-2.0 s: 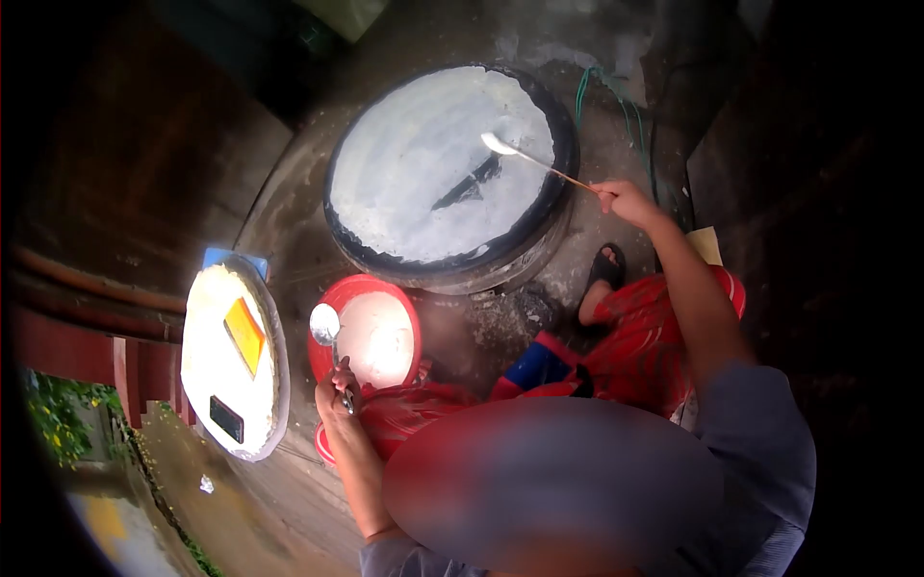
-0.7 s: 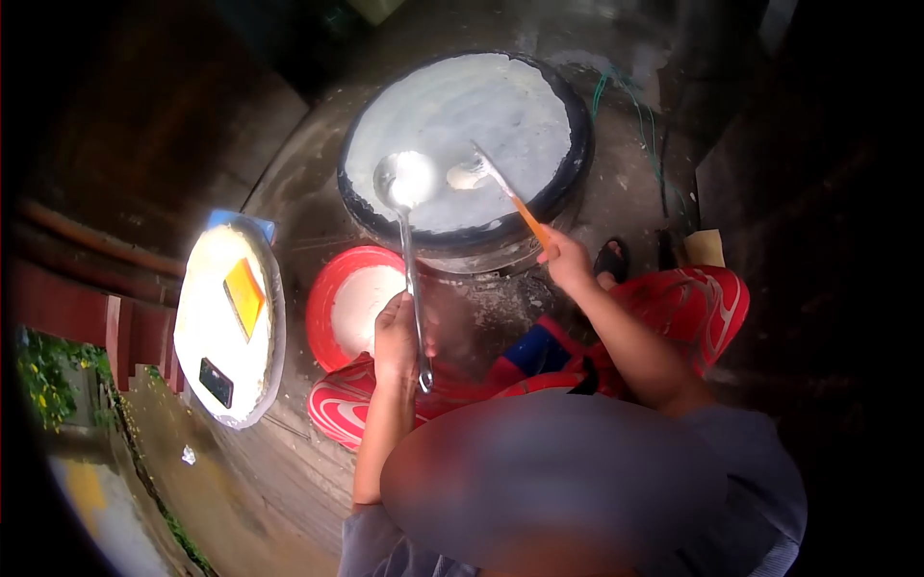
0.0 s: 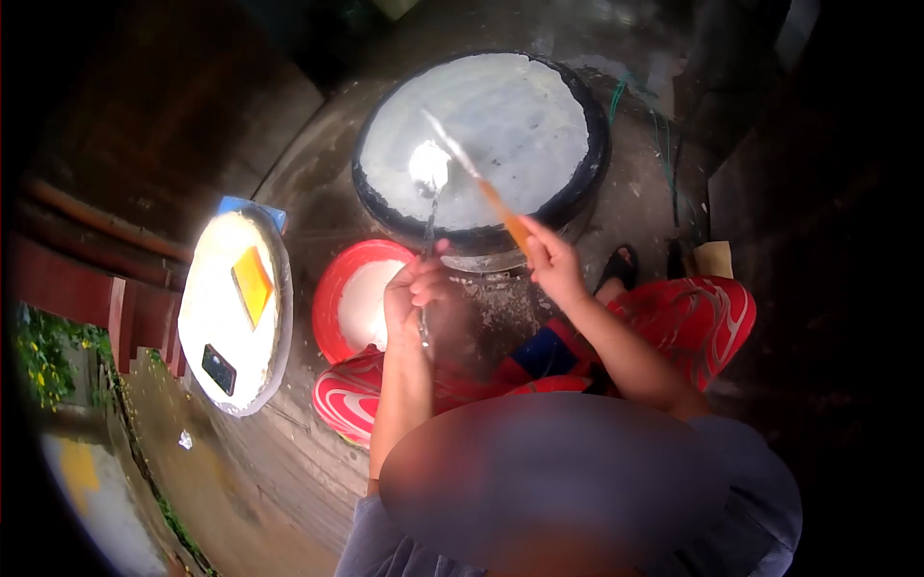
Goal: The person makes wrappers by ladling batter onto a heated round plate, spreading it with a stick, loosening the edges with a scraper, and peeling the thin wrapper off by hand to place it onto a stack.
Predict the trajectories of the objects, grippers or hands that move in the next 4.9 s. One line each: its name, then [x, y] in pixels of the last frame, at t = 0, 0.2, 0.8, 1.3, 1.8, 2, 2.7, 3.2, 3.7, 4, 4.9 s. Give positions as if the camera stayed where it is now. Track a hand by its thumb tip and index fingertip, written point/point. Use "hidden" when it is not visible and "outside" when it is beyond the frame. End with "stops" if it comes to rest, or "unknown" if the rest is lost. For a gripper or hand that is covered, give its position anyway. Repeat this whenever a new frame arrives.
wooden spreading stick: [489, 193] [532, 214] [545, 220] [523, 206] [533, 218] [517, 243] [527, 242] [563, 213] [513, 182] [431, 226] [336, 389]
metal ladle: [430, 235] [392, 217] [327, 347] [362, 318] [382, 319] stops
left hand: [423, 258]/[446, 241] [377, 262]/[403, 234] [317, 360]/[319, 360] [347, 358]/[358, 352] [351, 341]/[360, 335] [357, 343]/[366, 337] [365, 358]/[373, 353] [362, 360]/[370, 356] [366, 399]/[372, 393] [383, 413]/[378, 414] [387, 441]/[397, 439]
right hand: [531, 241]/[521, 223] [535, 242]/[534, 228] [570, 261]/[565, 232] [561, 244]/[553, 226] [576, 271]/[568, 245] [566, 288]/[554, 265] [563, 299]/[552, 272] [576, 249]/[571, 230] [545, 233]/[538, 205] [498, 263]/[481, 238] [341, 377]/[343, 374]

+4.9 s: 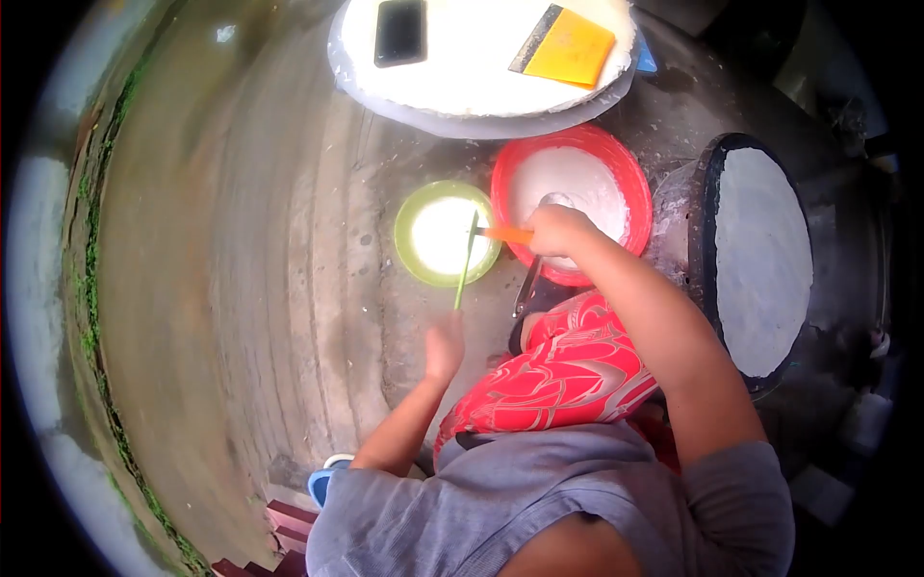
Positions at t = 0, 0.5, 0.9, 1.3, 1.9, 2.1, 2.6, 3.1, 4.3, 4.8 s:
wooden spreading stick: [511, 235] [517, 229] [561, 213] [663, 264] [732, 337] [749, 385] [759, 416] [686, 339] [629, 229] [629, 229]
green plastic brush: [466, 263] [461, 254] [439, 257] [446, 262] hidden hidden hidden hidden [448, 257] [448, 257]
yellow scraper: [566, 48] [566, 48] [566, 48] [566, 48] [566, 48] [566, 48] [566, 48] [566, 48] [611, 32] [739, 339]
left hand: [455, 310]/[456, 314] [451, 299]/[452, 303] [435, 289]/[431, 291] [462, 298]/[452, 281] [578, 324]/[575, 291] [628, 348]/[628, 305] [637, 356]/[644, 316] [637, 351]/[639, 307] [610, 51]/[605, 55] [740, 357]/[765, 346]
right hand: [540, 242]/[536, 236] [539, 235]/[531, 233] [621, 224]/[601, 214] [697, 292]/[690, 282] [732, 406]/[734, 389] [734, 441]/[735, 429] [731, 452]/[739, 445] [697, 410]/[702, 389] [645, 353]/[643, 340] [763, 364]/[773, 355]

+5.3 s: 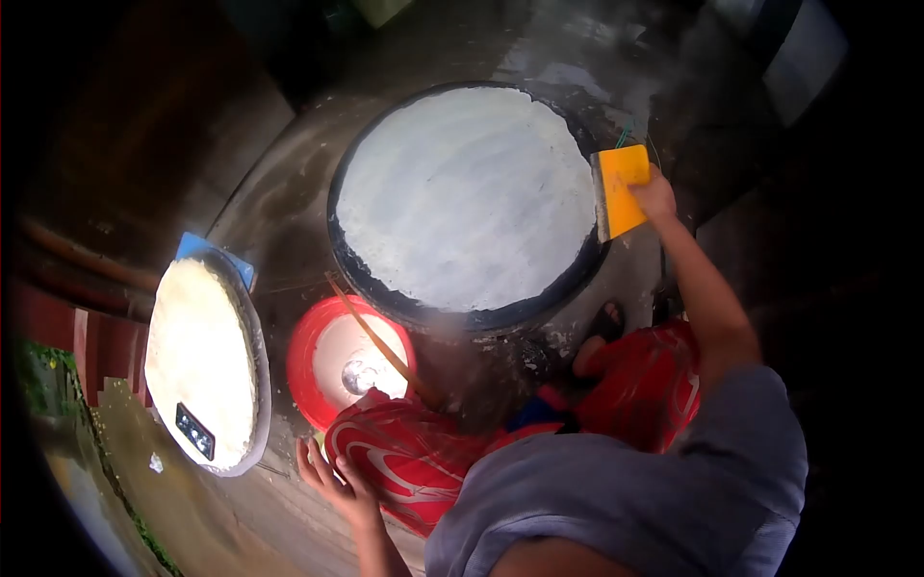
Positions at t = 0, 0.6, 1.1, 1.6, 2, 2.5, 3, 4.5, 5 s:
yellow scraper: [621, 190] [558, 91] [430, 81] [333, 279] [431, 374] [625, 208] [503, 358] [446, 271] [535, 336]
thin round white wrapper: [465, 198] [465, 198] [465, 198] [465, 198] [465, 198] [465, 198] [465, 198] [467, 164] [461, 180]
left hand: [340, 457]/[313, 440] [334, 401]/[308, 384] [315, 374]/[294, 363] [322, 408]/[299, 395] [328, 456]/[303, 442] [342, 467]/[318, 450] [346, 469]/[324, 452] [422, 199]/[418, 190] [431, 281]/[442, 268]
right hand: [633, 183]/[649, 165] [567, 82]/[576, 64] [439, 69]/[425, 55] [322, 249]/[304, 257] [457, 343]/[448, 335] [631, 212]/[645, 199] [532, 380]/[528, 354] [469, 278]/[465, 275] [572, 345]/[562, 326]

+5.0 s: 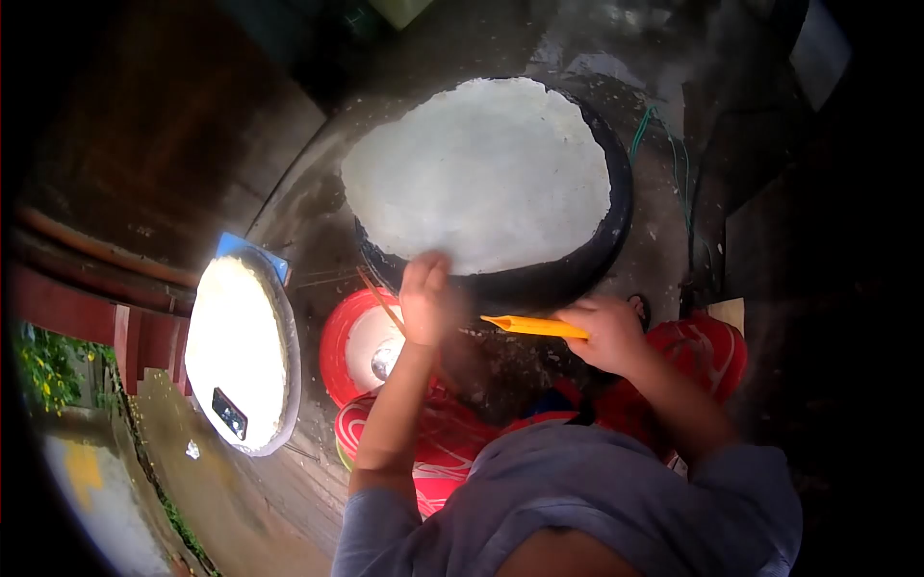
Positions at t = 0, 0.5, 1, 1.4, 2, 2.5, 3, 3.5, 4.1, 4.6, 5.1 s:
yellow scraper: [537, 326] [551, 354] [541, 370] [541, 360] [433, 218] [143, 280] [265, 366] [314, 375] [296, 376] [306, 379] [256, 334]
black smartphone: [230, 413] [230, 413] [230, 413] [230, 413] [230, 413] [230, 413] [230, 413] [230, 413] [230, 413] [244, 441] [223, 439]
thin round white wrapper: [476, 176] [484, 187] [490, 179] [482, 240] [321, 288] [179, 272] [198, 328] [238, 357] [236, 350] [240, 361] [247, 354]
left hand: [438, 273]/[447, 260] [487, 302]/[493, 265] [487, 285]/[492, 271] [393, 313]/[384, 322] [221, 311]/[213, 306] [109, 339]/[105, 328] [197, 433]/[191, 426] [217, 434]/[211, 426] [237, 433]/[233, 442] [251, 436]/[239, 449] [238, 448]/[234, 452]
right hand: [572, 337]/[560, 317] [581, 366]/[576, 349] [570, 378]/[559, 364] [573, 369]/[565, 348] [400, 144]/[390, 50] [77, 241]/[74, 230] [224, 339]/[214, 341] [273, 356]/[269, 355] [257, 354]/[261, 351] [265, 359]/[255, 355] [251, 329]/[257, 325]

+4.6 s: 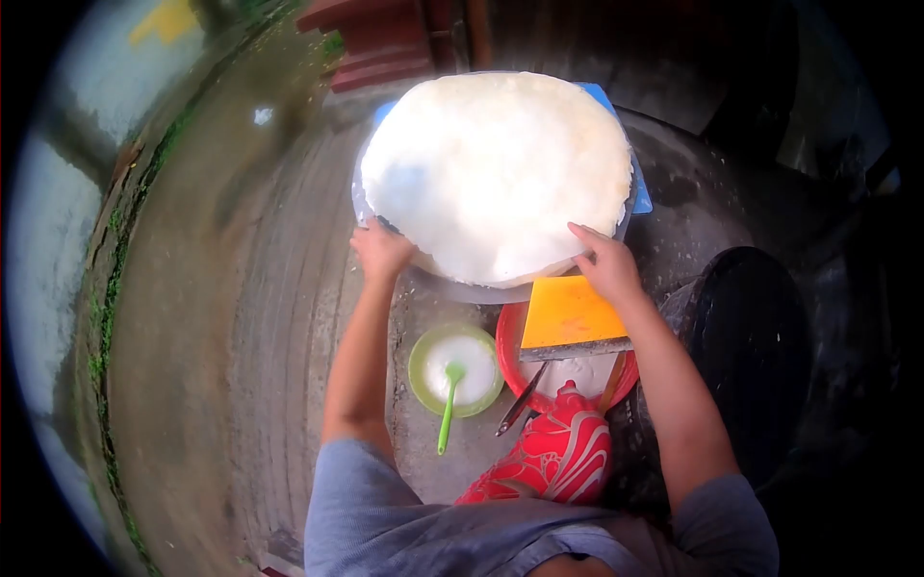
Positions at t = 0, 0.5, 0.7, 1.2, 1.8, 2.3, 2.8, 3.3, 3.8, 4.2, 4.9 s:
wooden spreading stick: [612, 382] [612, 382] [612, 382] [627, 347] [641, 351] [702, 410] [723, 387] [525, 398] [527, 391] [619, 408] [703, 418]
metal ladle: [528, 389] [528, 389] [528, 389] [528, 389] [528, 389] [528, 389] [528, 389] [528, 389] [528, 389] [536, 383] [552, 379]
green plastic brush: [449, 407] [449, 407] [449, 407] [449, 407] [449, 407] [449, 407] [459, 395] [448, 395] [447, 388] [481, 419] [481, 419]
yellow scraper: [575, 316] [566, 202] stops
black smartphone: [387, 225] [383, 201] [422, 180] [434, 181] stops
left hand: [405, 237]/[370, 223] [394, 240]/[371, 226] [433, 221]/[395, 199] [457, 210]/[423, 184] [465, 343]/[463, 318] [486, 417]/[489, 399] [469, 422]/[459, 405] [445, 417]/[441, 421] [441, 406]/[440, 412] [511, 403]/[510, 401] [532, 402]/[527, 395]
right hand: [580, 252]/[575, 232] [589, 205]/[586, 204] [587, 211]/[586, 207] [614, 365]/[618, 352] [651, 412]/[655, 402] [706, 487]/[724, 465] [704, 494]/[709, 479] [557, 424]/[556, 417] [563, 417]/[559, 405] [677, 466]/[680, 446] [710, 507]/[711, 508]

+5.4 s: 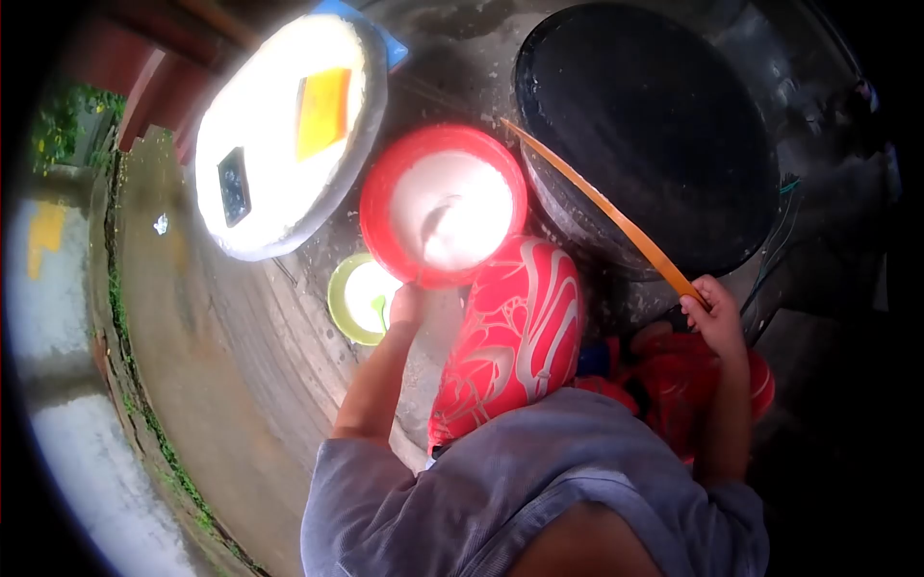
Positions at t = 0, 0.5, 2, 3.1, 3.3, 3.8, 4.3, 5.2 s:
wooden spreading stick: [614, 213] [605, 221] [653, 181] [647, 143] [655, 134] [621, 101] [656, 85] [670, 71]
metal ladle: [423, 255] [402, 254] [480, 96] [549, 93] [552, 49] outside [467, 194] [464, 207]
left hand: [419, 284]/[420, 288] [397, 280]/[396, 287] [457, 165]/[479, 165] [554, 123]/[553, 117] [546, 69]/[560, 77] [532, 33]/[574, 18] [446, 232]/[466, 218] [444, 245]/[463, 232]
right hand: [684, 299]/[687, 296] [678, 299]/[680, 298] [690, 285]/[694, 260] [681, 210]/[679, 178] [706, 227]/[703, 191] [662, 171]/[658, 133] [682, 139]/[677, 112] [689, 133]/[688, 105]

